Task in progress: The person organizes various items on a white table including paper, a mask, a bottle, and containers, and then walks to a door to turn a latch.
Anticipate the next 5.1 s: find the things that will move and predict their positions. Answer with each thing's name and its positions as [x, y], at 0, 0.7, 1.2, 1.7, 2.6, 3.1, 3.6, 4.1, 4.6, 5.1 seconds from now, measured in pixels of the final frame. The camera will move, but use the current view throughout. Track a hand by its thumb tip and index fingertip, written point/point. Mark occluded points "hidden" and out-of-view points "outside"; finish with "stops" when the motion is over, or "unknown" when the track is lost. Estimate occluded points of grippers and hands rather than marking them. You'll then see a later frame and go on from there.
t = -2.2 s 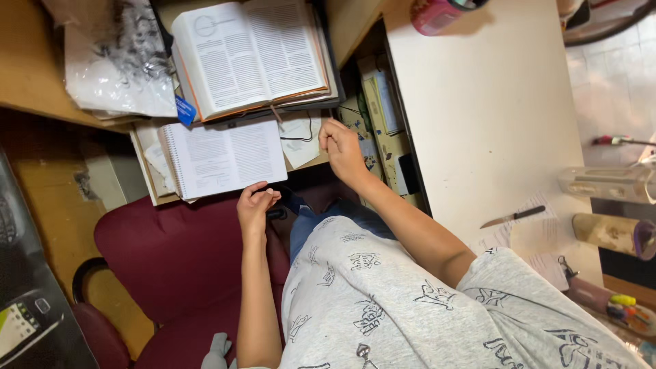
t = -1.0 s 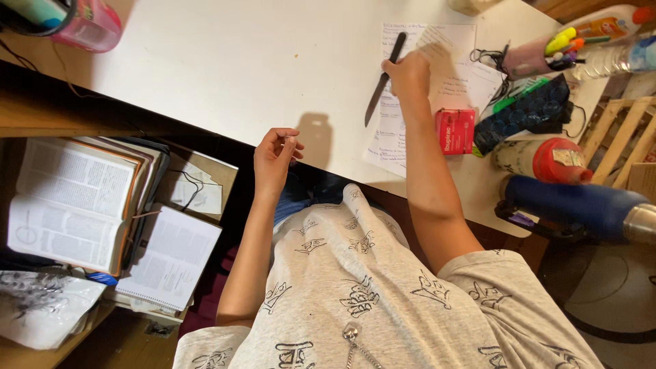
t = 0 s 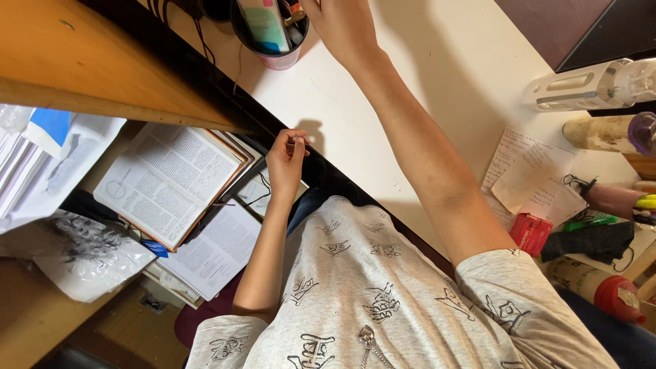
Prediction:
red medicine box: [530, 234] [530, 234] [525, 234] [520, 257] [447, 287] [434, 294] [435, 301] [439, 305] [454, 301] [467, 301]
dark table drawer: hidden hidden hidden hidden hidden hidden [459, 283] [450, 286] [441, 296] [443, 299]
left hand: [299, 138]/[306, 134] [360, 125]/[365, 125] [477, 189]/[481, 188] [520, 219]/[526, 207] [458, 281]/[458, 268] [445, 289]/[448, 277] [451, 297]/[444, 285] [454, 303]/[447, 289] [455, 299]/[453, 282] [445, 326]/[463, 318]

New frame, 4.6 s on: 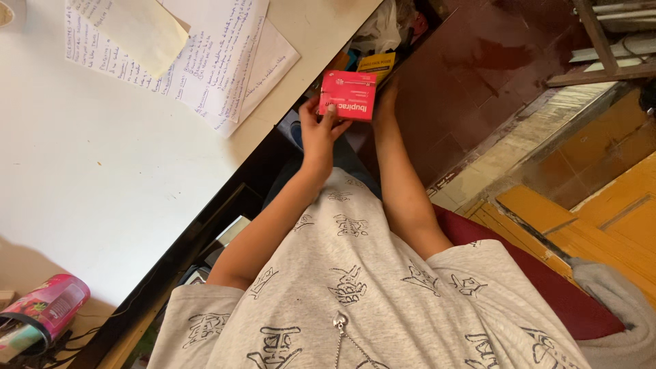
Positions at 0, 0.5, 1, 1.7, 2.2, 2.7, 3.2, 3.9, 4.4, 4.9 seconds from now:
red medicine box: [347, 95] [339, 86] [360, 59] [345, 61] [349, 53] [337, 54] [353, 61] hidden hidden hidden
dark table drawer: [379, 70] [381, 69] [393, 60] [388, 44] [393, 42] [393, 50] [390, 45] [385, 40] hidden hidden
left hand: [334, 105]/[322, 94] [364, 130]/[357, 102] [366, 88]/[368, 60] [351, 114]/[360, 93] [355, 83]/[358, 59] [348, 107]/[350, 83] [348, 95]/[344, 73] [334, 95]/[334, 74] [328, 99]/[338, 88] outside
right hand: [391, 62]/[369, 57] [385, 80]/[373, 74] [367, 90]/[374, 79] [360, 79]/[363, 68] [360, 90]/[359, 84] [360, 81]/[362, 77] [366, 77]/[369, 68] [369, 52]/[382, 40] outside [415, 4]/[384, 9]

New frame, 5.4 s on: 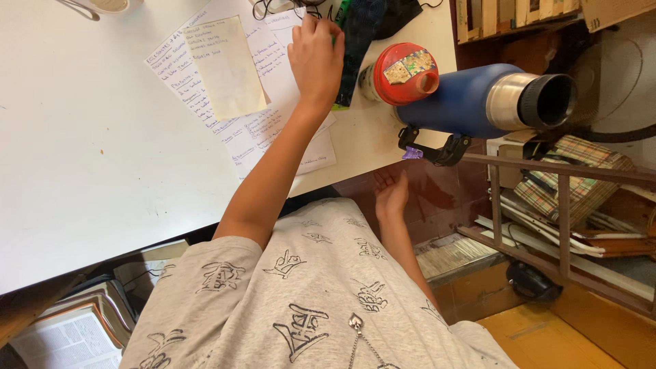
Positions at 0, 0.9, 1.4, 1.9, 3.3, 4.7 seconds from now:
stack of handwritten papers: [246, 94] [246, 94] [253, 97] [250, 97] [257, 104] [235, 89]
dark paper strip with blue circles: [357, 51] [75, 202] outside stops
left hand: [336, 35]/[331, 36] [138, 156]/[139, 157] [139, 164]/[124, 163] [160, 148]/[150, 141] [220, 136]/[199, 113] [194, 116]/[183, 103]
right hand: [403, 170]/[389, 169] [246, 82]/[268, 57] [253, 82]/[284, 45] [266, 84]/[288, 55] [279, 95]/[297, 73] [266, 99]/[277, 90]

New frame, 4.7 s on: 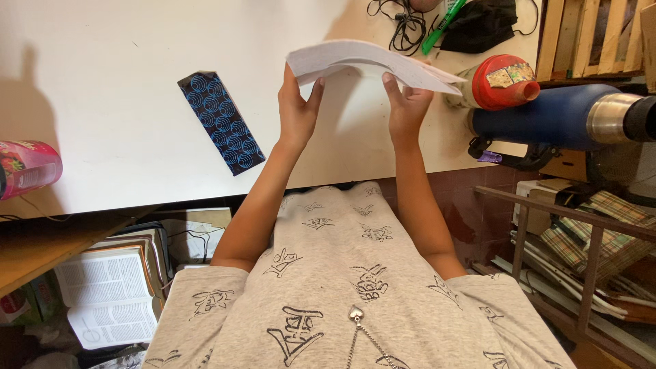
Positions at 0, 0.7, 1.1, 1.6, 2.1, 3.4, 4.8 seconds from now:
stack of handwritten papers: [361, 59] [359, 75] [337, 47] [273, 70] [214, 108] [178, 159] [191, 139]
dark paper strip with blue circles: [221, 122] [221, 122] [221, 122] [221, 122] hidden outside [97, 265]
left hand: [317, 77]/[314, 63] [313, 71]/[301, 46] [294, 74]/[295, 50] [259, 109]/[240, 93] [217, 143]/[199, 129] [175, 193]/[168, 181] [171, 188]/[179, 179]
right hand: [388, 73]/[399, 67] [383, 61]/[393, 53] [377, 55]/[392, 40] [306, 104]/[313, 85] [255, 123]/[263, 104] [156, 160]/[144, 165] [240, 199]/[235, 205]

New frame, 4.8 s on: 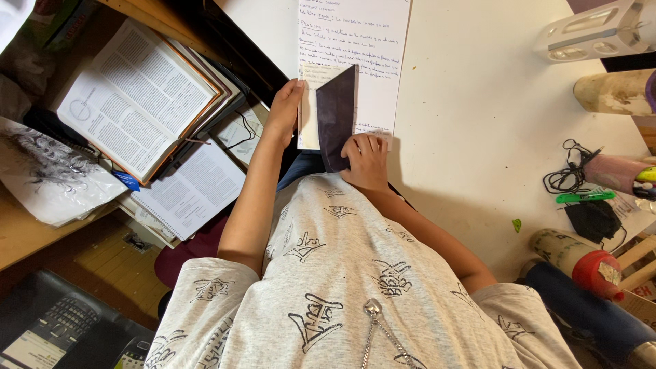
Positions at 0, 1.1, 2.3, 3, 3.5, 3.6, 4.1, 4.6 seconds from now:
stack of handwritten papers: [351, 67] [351, 67] [353, 67] [305, 112] [209, 158] [186, 171] outside hidden
dark paper strip with blue circles: [336, 118] [340, 100] [335, 84] [289, 130] [219, 182] [202, 192] outside hidden
left hand: [299, 81]/[304, 79] [313, 91]/[314, 78] [320, 92]/[316, 79] [285, 152]/[265, 132] [187, 226]/[198, 205] [163, 245]/[181, 218] [108, 283]/[116, 261] [119, 276]/[123, 261]
right hand: [348, 150]/[349, 153] [349, 143]/[350, 135] [342, 157]/[346, 126] [357, 123]/[350, 103] [272, 149]/[252, 133] [245, 157]/[222, 141] outside outside

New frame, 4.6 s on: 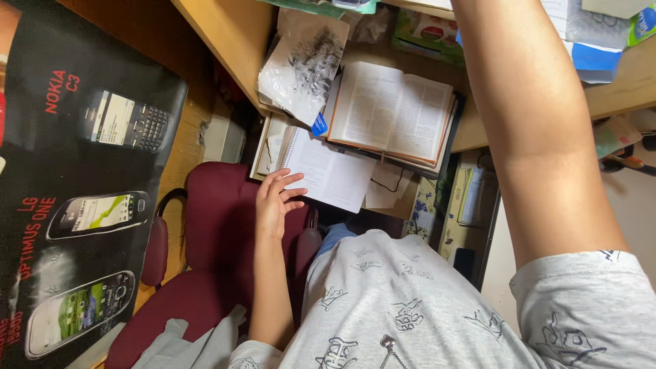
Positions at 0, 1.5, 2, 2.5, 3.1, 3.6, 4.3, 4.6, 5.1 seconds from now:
clear bottle with white lid: hidden hidden hidden outside [608, 336] [653, 280] hidden hidden hidden
left hand: [281, 177]/[289, 171] [526, 324]/[527, 320] [555, 368]/[553, 363] [538, 318]/[541, 316] [571, 333]/[599, 308] [561, 294]/[587, 256] [478, 235]/[484, 227] [479, 234]/[485, 229] [502, 240]/[509, 237]
right hand: [377, 20]/[385, 31] outside outside outside [621, 342]/outside [632, 275]/outside unknown

